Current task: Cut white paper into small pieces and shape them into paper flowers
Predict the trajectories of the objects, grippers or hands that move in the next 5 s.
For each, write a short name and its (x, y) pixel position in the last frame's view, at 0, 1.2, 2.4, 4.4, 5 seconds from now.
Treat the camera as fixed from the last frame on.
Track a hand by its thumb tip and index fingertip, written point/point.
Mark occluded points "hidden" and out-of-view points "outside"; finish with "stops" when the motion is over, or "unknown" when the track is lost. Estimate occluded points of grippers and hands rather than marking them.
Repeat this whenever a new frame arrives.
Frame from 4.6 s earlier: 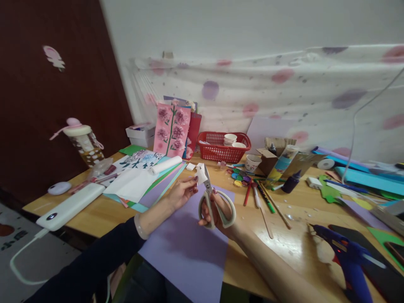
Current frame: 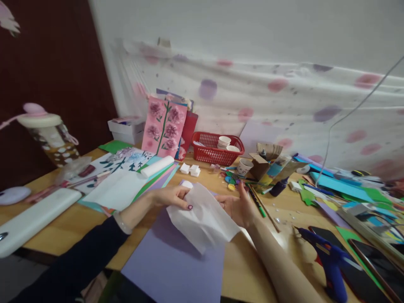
white tissue paper sheet: (202, 216) (200, 199) (200, 198) (201, 202) (214, 193)
left hand: (194, 210)/(201, 203) (186, 188)/(186, 184) (188, 183)/(187, 180) (195, 183)/(195, 181) (211, 186)/(205, 177)
right hand: (234, 187)/(214, 203) (217, 198)/(213, 195) (216, 201)/(218, 204) (227, 180)/(225, 170) (223, 183)/(220, 192)

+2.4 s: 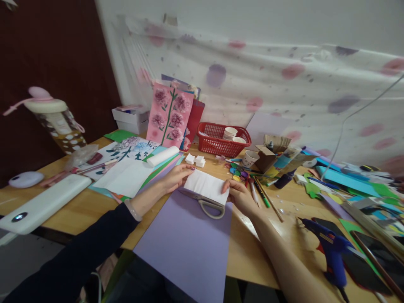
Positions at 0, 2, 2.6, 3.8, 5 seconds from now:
white tissue paper sheet: (207, 187) (209, 190) (222, 182) (219, 192) (215, 184)
left hand: (195, 172)/(194, 169) (203, 172)/(203, 171) (219, 175)/(213, 167) (221, 180)/(222, 177) (210, 169)/(212, 172)
right hand: (223, 191)/(225, 193) (238, 169)/(235, 159) (232, 173)/(227, 181) (232, 176)/(230, 182) (225, 179)/(224, 189)

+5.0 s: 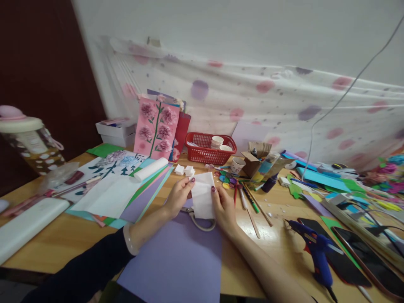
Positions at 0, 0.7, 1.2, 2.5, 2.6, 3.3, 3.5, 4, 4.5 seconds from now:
grey-handled scissors: (197, 220) (197, 220) (197, 220) (224, 185) (233, 180) (222, 195) stops
white tissue paper sheet: (203, 195) (207, 194) (207, 192) (184, 164) (186, 164) (191, 170) stops
left hand: (198, 180)/(200, 183) (207, 194)/(204, 184) (206, 197)/(201, 187) (179, 168)/(180, 157) (181, 170)/(183, 158) (186, 175)/(187, 163) stops
right hand: (213, 189)/(213, 199) (217, 186)/(216, 196) (219, 187)/(217, 195) (224, 189)/(223, 189) (240, 179)/(226, 185) (242, 183)/(212, 203) (247, 181)/(215, 202) (245, 182)/(213, 203) (243, 183)/(215, 204)

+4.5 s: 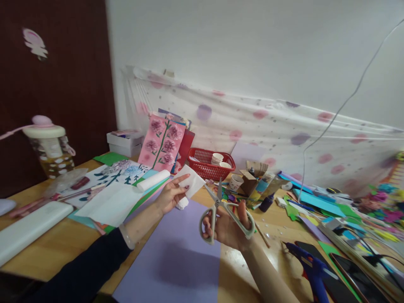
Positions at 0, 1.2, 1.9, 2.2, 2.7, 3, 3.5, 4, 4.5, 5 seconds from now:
grey-handled scissors: (221, 207) (219, 208) (218, 207) (218, 206) (217, 206) (217, 210) (218, 210) (216, 209) (214, 212) (215, 214)
white tissue paper sheet: (191, 182) (195, 184) (193, 182) (193, 181) (192, 181) (192, 185) (192, 185) (191, 185) (191, 187) (194, 194)
left hand: (188, 191)/(189, 175) (195, 195)/(192, 173) (193, 193)/(188, 169) (193, 193)/(188, 169) (191, 188)/(190, 173) (194, 195)/(195, 178) (193, 194)/(194, 177) (191, 194)/(191, 185) (190, 195)/(190, 189) (193, 204)/(194, 198)
right hand: (241, 198)/(215, 217) (232, 198)/(213, 215) (227, 202)/(213, 218) (226, 203)/(216, 218) (224, 205)/(213, 219) (226, 206)/(214, 219) (228, 205)/(214, 220) (222, 207)/(214, 221) (222, 208)/(213, 228) (225, 204)/(209, 226)

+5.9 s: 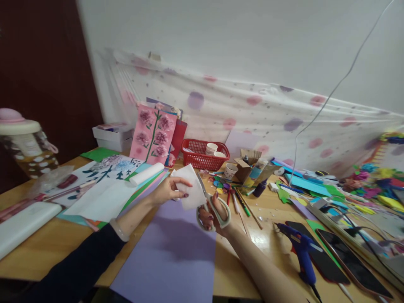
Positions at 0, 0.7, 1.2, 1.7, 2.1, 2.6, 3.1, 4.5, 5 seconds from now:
grey-handled scissors: (209, 201) (210, 200) (209, 203) (211, 202) (210, 201) (205, 208) (195, 232) stops
white tissue paper sheet: (191, 187) (191, 187) (194, 198) (197, 200) (196, 199) (184, 178) (188, 193) (195, 207) (202, 208)
left hand: (189, 196)/(190, 187) (188, 189)/(190, 185) (193, 201)/(195, 199) (196, 203)/(197, 200) (195, 202)/(196, 199) (179, 183)/(184, 172) (184, 197)/(194, 183) (197, 193)/(198, 180) (199, 207)/(206, 207)
right hand: (214, 192)/(204, 212) (216, 192)/(209, 216) (214, 192)/(196, 207) (215, 193)/(193, 202) (211, 194)/(199, 210) (203, 211)/(209, 210) (201, 204)/(196, 208) (195, 206)/(192, 210) (202, 204)/(197, 198)

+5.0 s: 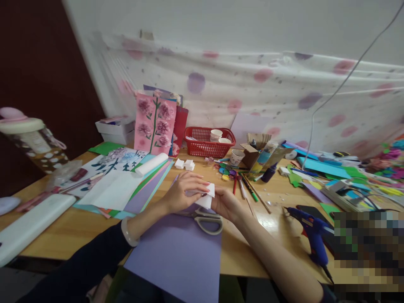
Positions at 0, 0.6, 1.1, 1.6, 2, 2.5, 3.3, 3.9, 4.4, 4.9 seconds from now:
white tissue paper sheet: (206, 195) (209, 191) (208, 190) (208, 189) (207, 188) (207, 186) (211, 179) (212, 178) (209, 178) (203, 174)
left hand: (204, 194)/(210, 194) (205, 199)/(208, 199) (205, 196)/(209, 197) (205, 200)/(210, 198) (205, 198)/(211, 196) (205, 197)/(209, 200) (203, 185)/(202, 187) (201, 183)/(201, 183) (199, 182)/(200, 182) (198, 179)/(198, 180)
right hand: (207, 191)/(202, 186) (212, 187)/(203, 180) (211, 187)/(202, 178) (211, 185)/(203, 178) (211, 187)/(201, 178) (214, 184)/(205, 179) (211, 184)/(210, 174) (205, 190)/(206, 179) (206, 184)/(203, 179) (203, 187)/(202, 187)

